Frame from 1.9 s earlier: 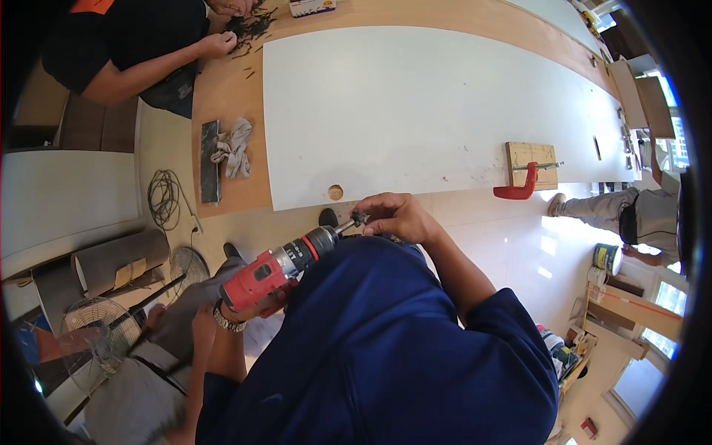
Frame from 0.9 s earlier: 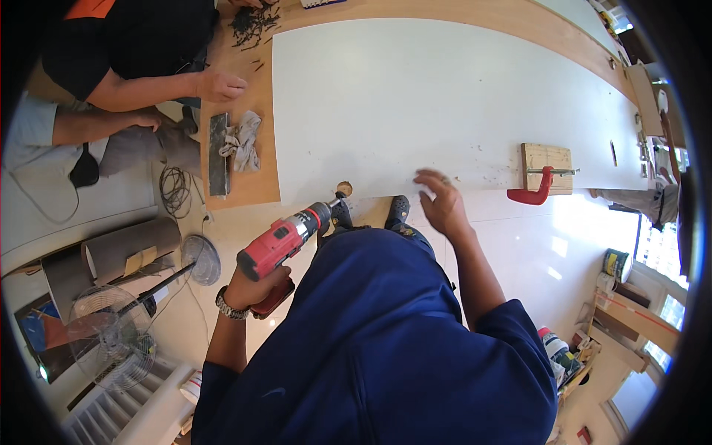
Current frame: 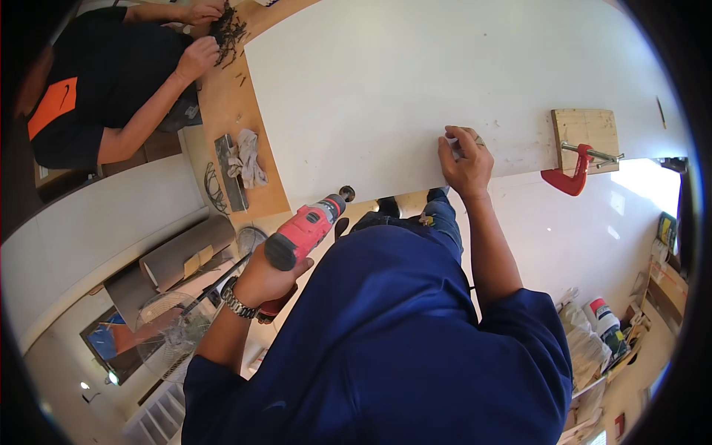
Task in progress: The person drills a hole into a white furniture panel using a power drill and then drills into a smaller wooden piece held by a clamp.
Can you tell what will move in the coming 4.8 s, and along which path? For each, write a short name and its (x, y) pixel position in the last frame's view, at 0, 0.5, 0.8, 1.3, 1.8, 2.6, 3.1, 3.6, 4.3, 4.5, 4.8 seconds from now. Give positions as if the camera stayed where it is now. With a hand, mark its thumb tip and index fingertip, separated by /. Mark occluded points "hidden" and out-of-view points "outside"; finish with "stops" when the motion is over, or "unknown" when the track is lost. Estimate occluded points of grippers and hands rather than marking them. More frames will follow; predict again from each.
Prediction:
left hand: (309, 261)/(302, 243) (308, 269)/(305, 235) (309, 273)/(301, 243) (308, 273)/(298, 239) (302, 276)/(294, 244) (307, 272)/(302, 239) (308, 267)/(301, 234) (305, 272)/(297, 243) (308, 270)/(301, 239) (305, 278)/(300, 246) (309, 270)/(305, 240)
right hand: (445, 140)/(448, 131) (277, 277)/(273, 227) (279, 263)/(282, 233) (280, 262)/(280, 232) (276, 259)/(277, 229) (279, 260)/(282, 234) (277, 261)/(280, 233) (279, 261)/(284, 236) (280, 262)/(283, 232) (280, 261)/(281, 230) (281, 254)/(280, 221)

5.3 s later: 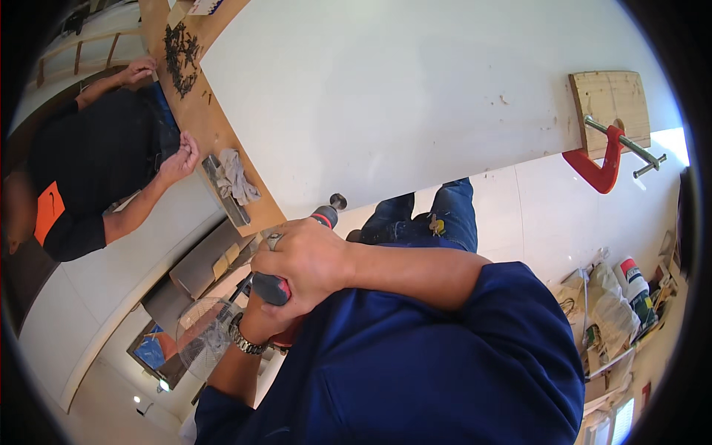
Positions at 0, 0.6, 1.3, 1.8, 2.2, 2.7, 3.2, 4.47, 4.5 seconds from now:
red cordless power drill: (297, 251) (293, 263) (317, 297) (338, 276) (327, 251) (347, 232) (506, 275) (629, 246) (627, 244)
left hand: (306, 295)/(296, 262) (305, 309)/(291, 277) (333, 308)/(330, 308) (352, 285)/(350, 287) (335, 262)/(335, 265) (350, 250)/(347, 248) (500, 286)/(512, 279) (628, 267)/(632, 250) (624, 266)/(630, 250)
right hand: (272, 299)/(267, 269) (270, 323)/(256, 287) (353, 194)/(359, 193) (364, 184)/(370, 183) (466, 199)/(465, 188) (532, 265)/(534, 264) (572, 286)/(580, 267) (682, 205)/(677, 184) (681, 203)/(676, 184)

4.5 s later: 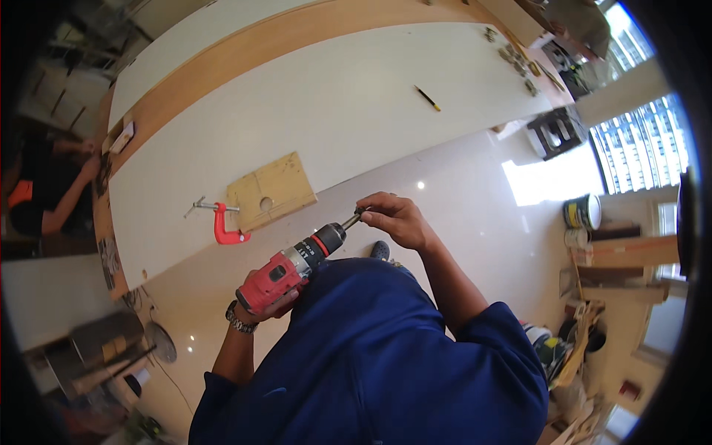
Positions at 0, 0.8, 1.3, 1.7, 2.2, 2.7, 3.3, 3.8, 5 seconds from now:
red cordless power drill: (280, 274) (251, 275) (254, 267) (254, 282) (251, 261) (240, 224) (242, 220) stops
black and yellow pencil: (427, 98) (427, 98) (427, 98) (385, 94) (318, 107) stops
left hand: (296, 294)/(295, 280) (271, 281)/(267, 273) (266, 278)/(264, 262) (273, 290)/(266, 281) (268, 276)/(260, 273) (253, 250)/(245, 247) (248, 270)/(244, 257) (244, 263)/(239, 248) (249, 268)/(240, 246)
right hand: (367, 215)/(360, 205) (399, 157)/(400, 157) (439, 110)/(450, 105) (389, 98)/(389, 95) (325, 116)/(326, 109) (289, 151)/(289, 146) (212, 237)/(202, 207) (210, 228)/(208, 208) (215, 225)/(210, 207)

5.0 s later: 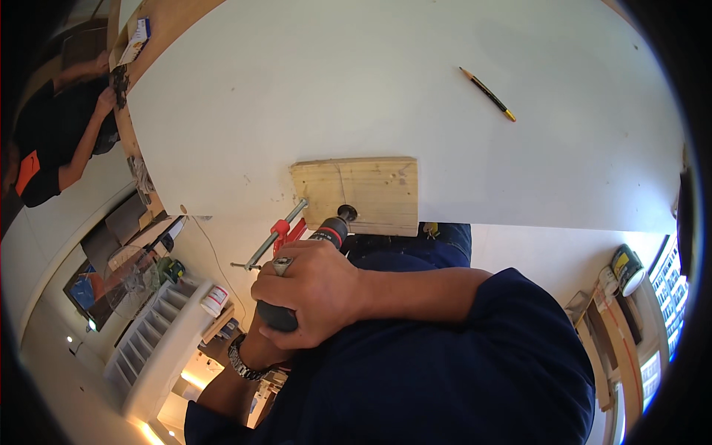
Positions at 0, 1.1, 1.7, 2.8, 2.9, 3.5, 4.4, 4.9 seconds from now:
red cordless power drill: (311, 260) (313, 258) (300, 270) (306, 275) (307, 276) (309, 274) (309, 279) (301, 265)
left hand: (314, 322)/(305, 287) (316, 322)/(307, 286) (325, 307)/(311, 280) (314, 304)/(315, 290) (314, 305)/(316, 290) (314, 306)/(316, 286) (326, 311)/(321, 287) (318, 304)/(311, 293)
right hand: (279, 322)/(269, 295) (275, 321)/(267, 294) (412, 235)/(422, 178) unknown

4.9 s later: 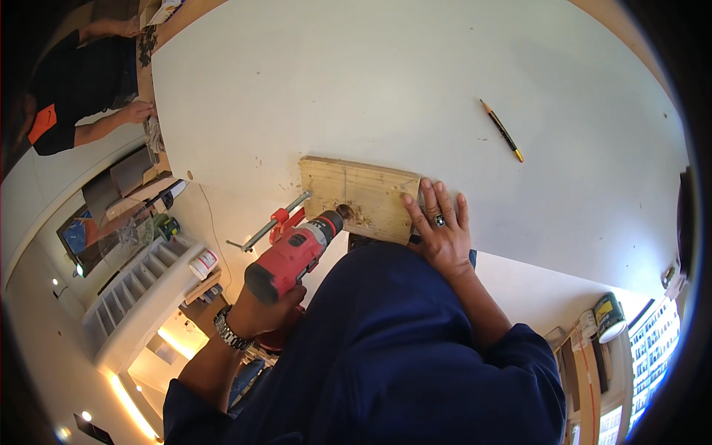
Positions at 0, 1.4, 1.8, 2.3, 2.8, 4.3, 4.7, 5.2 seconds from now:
red cordless power drill: (294, 253) (303, 263) (298, 269) (306, 272) (284, 293) (320, 278) (302, 304) (416, 423)
left hand: (303, 291)/(298, 280) (309, 296)/(306, 281) (310, 296)/(307, 284) (312, 298)/(308, 283) (300, 300)/(299, 279) (344, 277)/(343, 275) (319, 282)/(320, 268) (382, 345)/(378, 337)

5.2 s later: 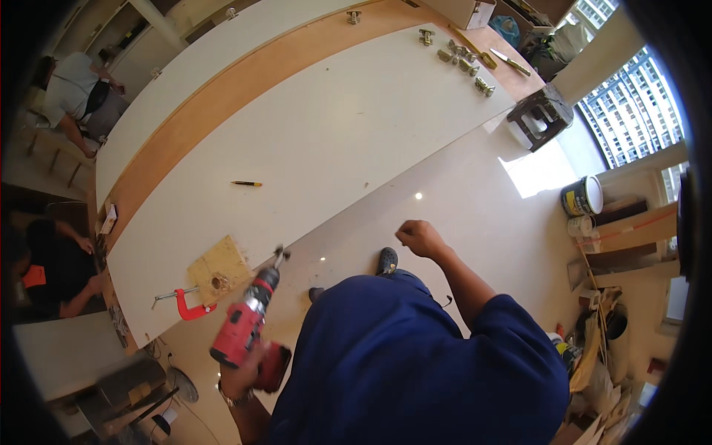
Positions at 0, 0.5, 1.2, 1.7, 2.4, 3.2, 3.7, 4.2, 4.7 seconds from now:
red cordless power drill: (245, 319) (280, 125) (275, 113) (288, 104) (285, 110) (279, 105) stops
left hand: (265, 344)/(257, 337) (303, 147)/(295, 145) (313, 128)/(305, 117) (317, 124)/(310, 114) (315, 129)/(304, 124) (305, 130)/(287, 124) (282, 188)/(267, 180) (197, 294)/(196, 290) (190, 306)/(196, 298)
right hand: (396, 233)/(401, 236) (477, 263)/(476, 269) (467, 199)/(468, 203) (305, 44)/(307, 39) (296, 52)/(289, 56) (339, 60)/(337, 59) (256, 163)/(246, 159) (168, 307)/(156, 295) (170, 308)/(172, 298)

